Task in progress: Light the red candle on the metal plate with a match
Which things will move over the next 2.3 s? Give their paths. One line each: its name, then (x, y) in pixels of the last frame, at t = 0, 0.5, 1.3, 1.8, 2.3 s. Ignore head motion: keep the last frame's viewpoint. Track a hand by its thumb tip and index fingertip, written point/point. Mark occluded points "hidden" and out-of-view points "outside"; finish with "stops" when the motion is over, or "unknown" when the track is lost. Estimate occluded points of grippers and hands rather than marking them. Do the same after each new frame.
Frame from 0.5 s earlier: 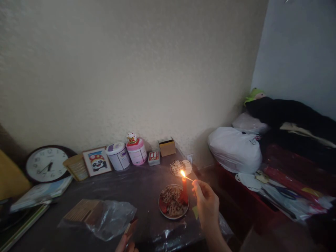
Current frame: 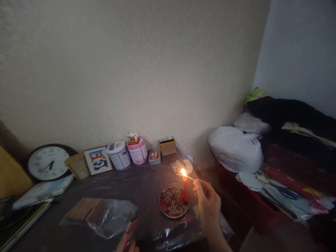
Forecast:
wooden match: (189, 178) (173, 194) (166, 206) (169, 202) (167, 202)
right hand: (197, 182)/(195, 184) (180, 195)/(177, 198) (171, 203)/(169, 209) (174, 202)/(172, 206) (171, 200)/(170, 207)

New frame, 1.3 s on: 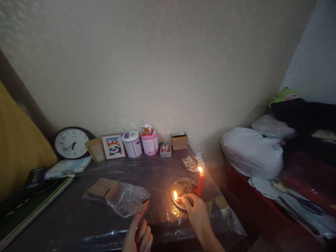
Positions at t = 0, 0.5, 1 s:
left hand: (140, 211)/(146, 205) (138, 212)/(140, 231) (138, 210)/(146, 205)

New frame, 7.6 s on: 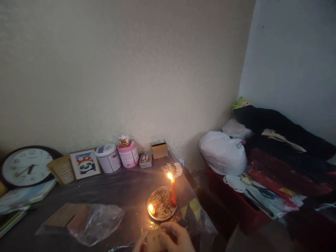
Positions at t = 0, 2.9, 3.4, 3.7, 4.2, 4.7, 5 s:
brown cardboard matchbox: (154, 240) (158, 246) (161, 238) (158, 234) (161, 238) (161, 238) (159, 242)
right hand: (159, 233)/(160, 229) (164, 229)/(166, 244) (166, 222)/(167, 227) (164, 245)/(160, 219) (171, 248)/(158, 234) (173, 243)/(163, 228) (172, 250)/(160, 230)

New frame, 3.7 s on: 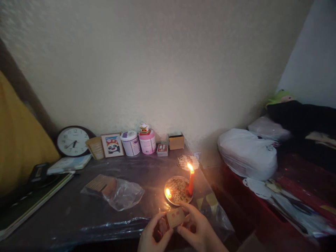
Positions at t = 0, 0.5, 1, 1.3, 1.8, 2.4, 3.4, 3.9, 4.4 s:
brown cardboard matchbox: (175, 218) (178, 222) (178, 221) (176, 225) (171, 234) (172, 235) (165, 226) (169, 230) (171, 223)
left hand: (169, 228)/(167, 215) (170, 232)/(170, 217) (171, 235)/(171, 214) (172, 237)/(173, 219) (179, 239)/(179, 226) (183, 245)/(181, 231) (164, 219)/(166, 213) unknown
right hand: (181, 229)/(177, 205) (187, 233)/(176, 218) (189, 229)/(180, 213) (189, 235)/(178, 214) (177, 235)/(174, 240) (176, 229)/(175, 237) (175, 220)/(176, 230) (174, 222)/(172, 230) (177, 218)/(175, 226)

